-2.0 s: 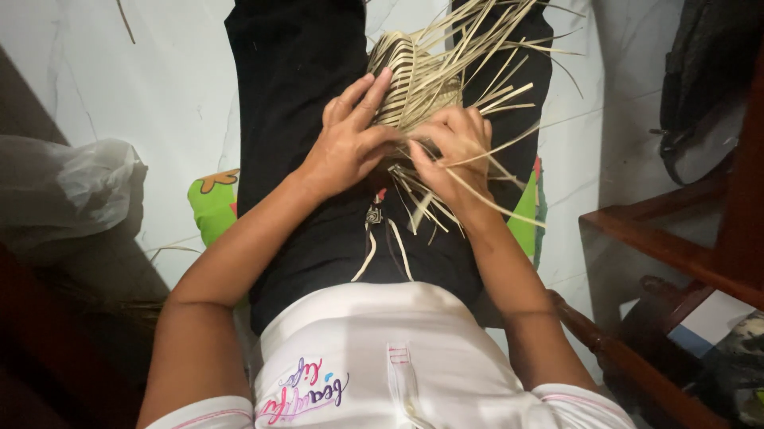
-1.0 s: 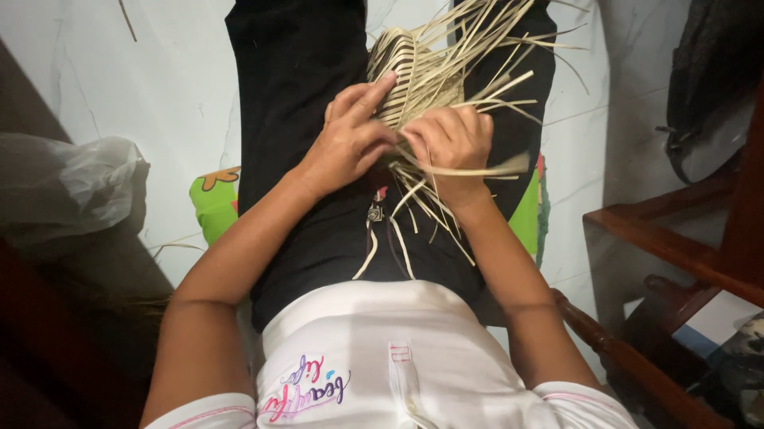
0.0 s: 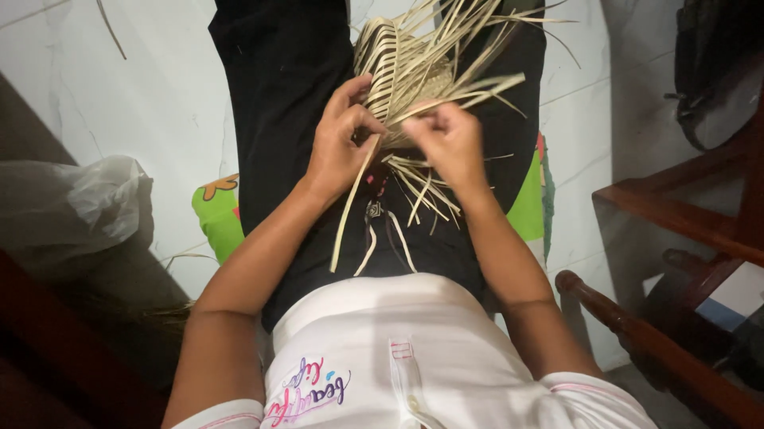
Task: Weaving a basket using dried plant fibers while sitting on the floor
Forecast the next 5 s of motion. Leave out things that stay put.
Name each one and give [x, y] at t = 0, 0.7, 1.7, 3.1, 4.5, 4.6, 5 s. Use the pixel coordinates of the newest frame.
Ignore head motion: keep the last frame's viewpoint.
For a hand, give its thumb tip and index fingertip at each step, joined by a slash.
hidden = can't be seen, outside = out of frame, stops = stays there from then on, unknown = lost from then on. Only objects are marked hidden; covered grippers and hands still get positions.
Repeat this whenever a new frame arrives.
left hand: [379, 130]/[380, 132] [384, 132]/[387, 135] [379, 128]/[382, 123] [381, 126]/[378, 109] [386, 127]/[383, 108] [388, 119]/[385, 102] [381, 68]/[376, 28]
right hand: [408, 124]/[409, 113] [401, 125]/[402, 121] [424, 100]/[419, 100] [389, 111]/[398, 111] [481, 46]/[483, 49] [526, 22]/[551, 0] [426, 107]/[426, 101]

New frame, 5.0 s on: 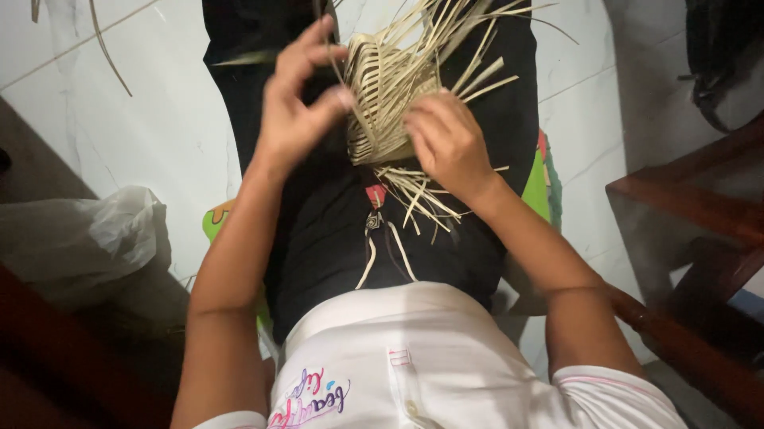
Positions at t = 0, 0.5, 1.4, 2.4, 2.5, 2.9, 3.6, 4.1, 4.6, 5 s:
left hand: [353, 95]/[346, 55] [375, 135]/[381, 113] [372, 140]/[372, 130] [372, 125]/[367, 129] [375, 124]/[373, 125] [369, 128]/[376, 122] [371, 127]/[372, 123] [375, 122]/[375, 114] [382, 126]/[378, 110] [374, 108]/[368, 115]
right hand: [405, 126]/[405, 120] [413, 114]/[403, 99] [372, 132]/[380, 122] [388, 120]/[397, 117] [385, 123]/[395, 117] [391, 128]/[399, 121] [386, 106]/[397, 103] [396, 97]/[402, 98] [388, 102]/[394, 105] [390, 102]/[402, 104]

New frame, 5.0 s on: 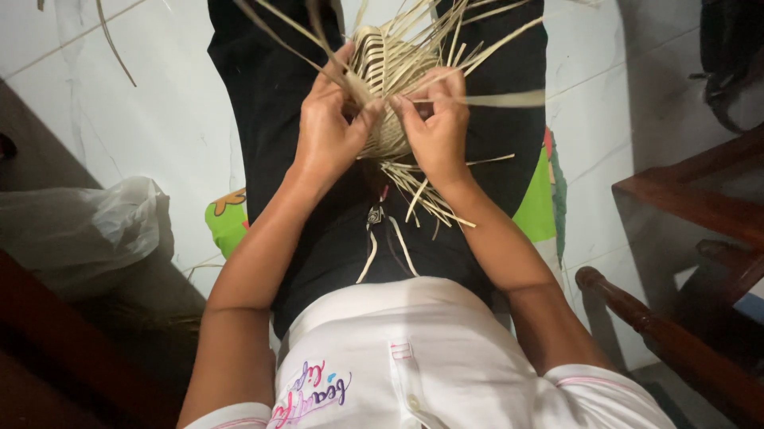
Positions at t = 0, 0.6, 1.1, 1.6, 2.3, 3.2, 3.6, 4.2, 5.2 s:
left hand: [379, 103]/[372, 110] [375, 121]/[381, 107] [379, 115]/[372, 97] [380, 110]/[379, 114] [378, 109]/[381, 100] [379, 108]/[380, 107] [374, 108]/[391, 107] [384, 105]/[381, 106] [385, 105]/[390, 96]
right hand: [395, 97]/[407, 100] [397, 111]/[409, 112] [385, 82]/[410, 76] [400, 95]/[414, 93] [414, 97]/[420, 87] [398, 111]/[409, 105] [404, 84]/[413, 80] [402, 101]/[415, 82] [405, 87]/[411, 80]

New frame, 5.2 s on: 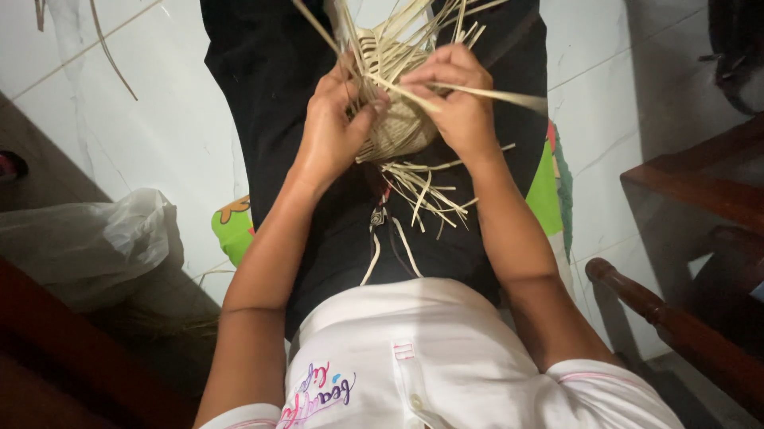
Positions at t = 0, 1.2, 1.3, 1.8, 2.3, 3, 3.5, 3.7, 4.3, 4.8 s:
left hand: [380, 108]/[385, 100] [382, 97]/[372, 61] [380, 95]/[373, 59] [381, 103]/[385, 92] [380, 94]/[375, 57] [381, 91]/[374, 63] [382, 92]/[373, 56] [382, 95]/[383, 81] [381, 87]/[383, 57] [381, 82]/[375, 64]
right hand: [399, 90]/[405, 83] [390, 82]/[404, 88] [393, 79]/[401, 82] [396, 82]/[405, 72] [391, 72]/[395, 65] [391, 80]/[399, 76] [396, 78]/[405, 80] [399, 96]/[405, 84] [379, 65]/[383, 61] [406, 62]/[410, 62]

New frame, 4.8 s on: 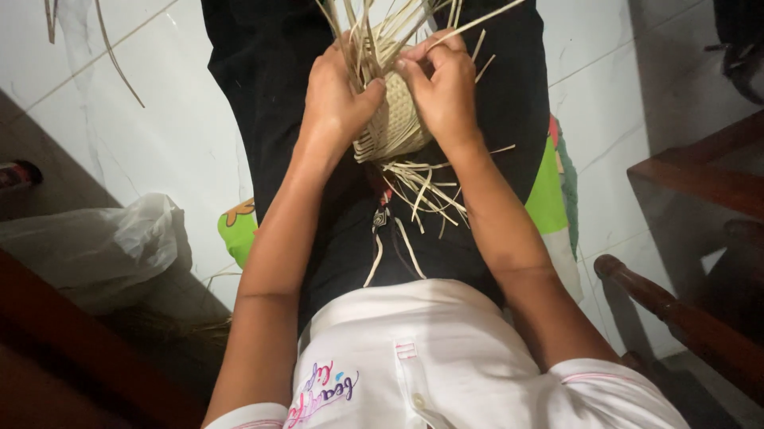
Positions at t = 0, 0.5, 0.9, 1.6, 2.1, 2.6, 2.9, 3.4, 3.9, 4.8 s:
left hand: [376, 81]/[369, 63] [377, 84]/[372, 66] [379, 73]/[381, 64] [375, 76]/[371, 50] [378, 72]/[371, 44] [383, 70]/[379, 46] [376, 70]/[365, 32] [377, 68]/[370, 56] outside [385, 120]/[348, 80]
right hand: [400, 60]/[404, 59] [392, 67]/[401, 69] [386, 53]/[396, 46] [406, 51]/[417, 50] [392, 55]/[403, 54] [401, 51]/[404, 46] [375, 40]/[381, 34] [395, 51]/[412, 51] [409, 41]/[421, 47] [414, 38]/[426, 50]

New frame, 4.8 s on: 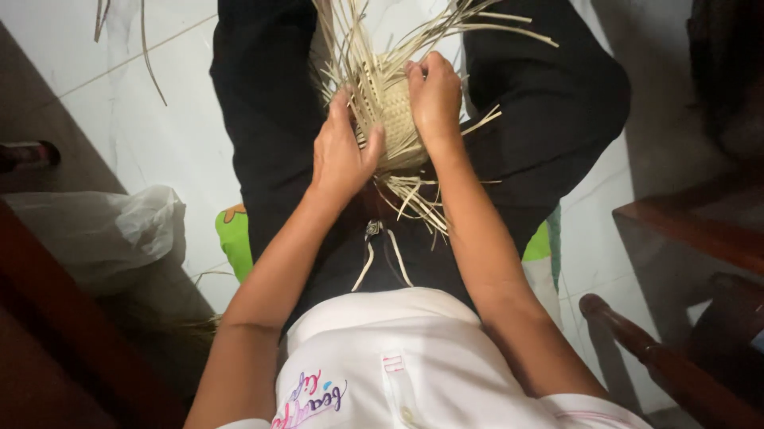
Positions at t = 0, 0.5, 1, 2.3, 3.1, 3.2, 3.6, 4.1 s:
partly woven straw basket: [388, 113] [377, 116] [382, 119] [375, 113] [379, 116] [375, 111] [373, 115] [355, 118]
left hand: [377, 127]/[347, 90] [378, 80]/[351, 67] [378, 84]/[363, 90] [318, 47]/[325, 49] [353, 134]/[344, 106] [335, 126]/[335, 95] [313, 194]/[318, 126] [329, 167]/[331, 111]
right hand: [412, 64]/[422, 76] [410, 66]/[422, 76] [418, 107]/[422, 114] [430, 121]/[433, 126] [415, 118]/[428, 119] [422, 114]/[437, 113] [398, 46]/[398, 48] [408, 41]/[421, 65]

